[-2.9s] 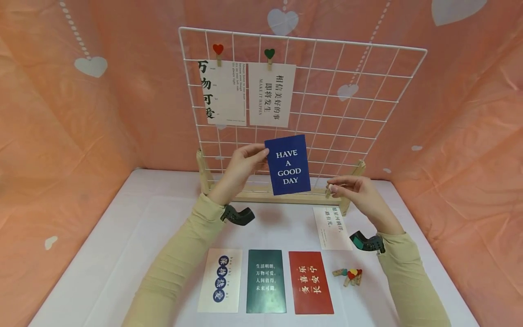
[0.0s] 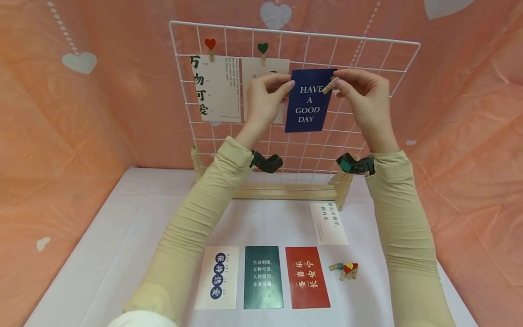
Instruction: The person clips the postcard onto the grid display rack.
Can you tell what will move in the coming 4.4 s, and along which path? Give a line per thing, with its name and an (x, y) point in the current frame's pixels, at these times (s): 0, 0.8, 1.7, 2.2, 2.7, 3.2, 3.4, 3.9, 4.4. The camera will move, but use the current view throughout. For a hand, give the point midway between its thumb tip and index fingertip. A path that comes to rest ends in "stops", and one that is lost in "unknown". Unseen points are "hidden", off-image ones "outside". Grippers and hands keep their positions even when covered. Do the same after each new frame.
white heart wooden clip: (331, 85) (331, 67) (327, 59) (324, 58) (320, 61) stops
right hand: (332, 77) (333, 57) (327, 49) (324, 49) (319, 51) stops

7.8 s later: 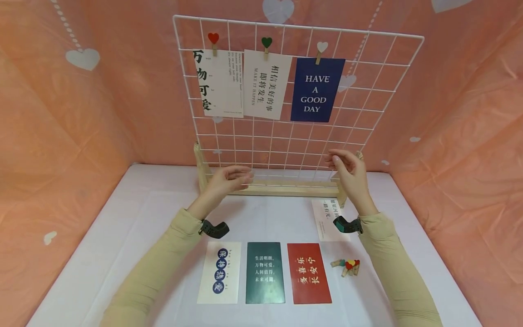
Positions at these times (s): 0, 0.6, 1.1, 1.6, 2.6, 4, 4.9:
left hand: (247, 174) (251, 198) (266, 206) (285, 201) (298, 203) (310, 202) (311, 203)
right hand: (329, 154) (341, 181) (348, 207) (349, 224) (354, 241) (352, 244) (351, 244)

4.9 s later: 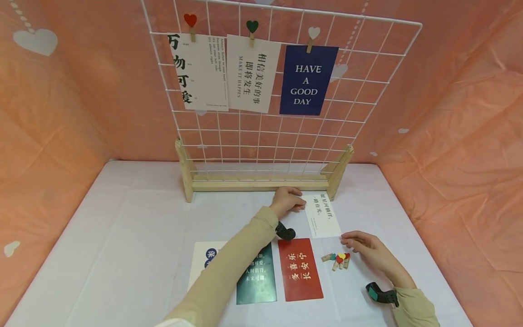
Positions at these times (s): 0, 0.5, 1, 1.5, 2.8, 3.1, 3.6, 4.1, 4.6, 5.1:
white postcard with two lines of Chinese text: (321, 215) (321, 215) (322, 215) (322, 217) (313, 212) (313, 212) (313, 213) (311, 212) stops
left hand: (301, 199) (301, 200) (302, 200) (300, 201) (294, 196) (294, 196) (294, 197) (291, 197) stops
right hand: (341, 239) (341, 240) (341, 240) (341, 240) (330, 255) stops

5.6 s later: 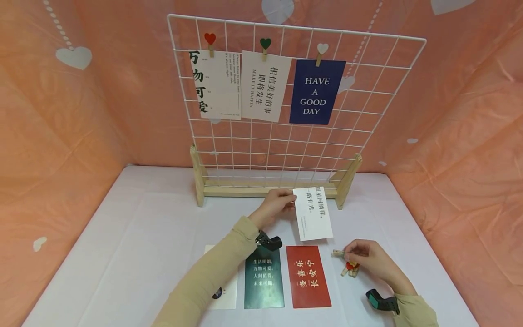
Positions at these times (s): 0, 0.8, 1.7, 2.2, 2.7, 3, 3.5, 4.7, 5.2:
white postcard with two lines of Chinese text: (313, 213) (310, 205) (315, 196) (316, 195) (319, 188) (326, 181) (335, 164) (353, 133) (349, 124)
teal heart wooden clip: (339, 253) (340, 232) (341, 209) (337, 208) (342, 198) (346, 185) (351, 168) (367, 128) (369, 120)
left hand: (293, 197) (291, 189) (296, 181) (296, 179) (301, 170) (309, 162) (317, 146) (335, 114) (334, 105)
right hand: (341, 256) (339, 233) (339, 204) (336, 202) (340, 192) (344, 181) (351, 162) (367, 123) (371, 115)

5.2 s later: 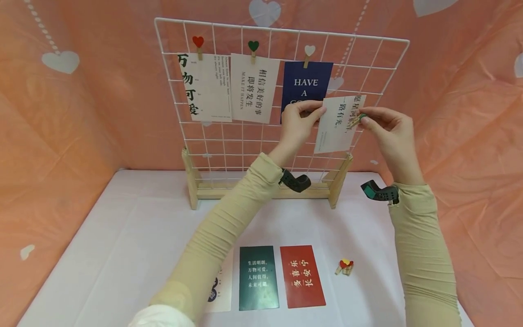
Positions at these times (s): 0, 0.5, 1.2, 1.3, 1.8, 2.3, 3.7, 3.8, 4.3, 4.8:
white postcard with two lines of Chinese text: (338, 124) (339, 116) (342, 108) (343, 107) (347, 104) (349, 100) stops
teal heart wooden clip: (357, 120) (360, 105) (367, 85) (368, 80) (373, 69) (375, 61) (367, 61) (367, 60) (364, 61) (361, 63)
left hand: (323, 106) (324, 98) (326, 88) (327, 88) (329, 84) (333, 80) (335, 74) stops
right hand: (359, 115) (361, 100) (368, 77) (370, 74) (376, 60) (378, 54) (369, 51) (369, 51) (367, 52) (361, 55)

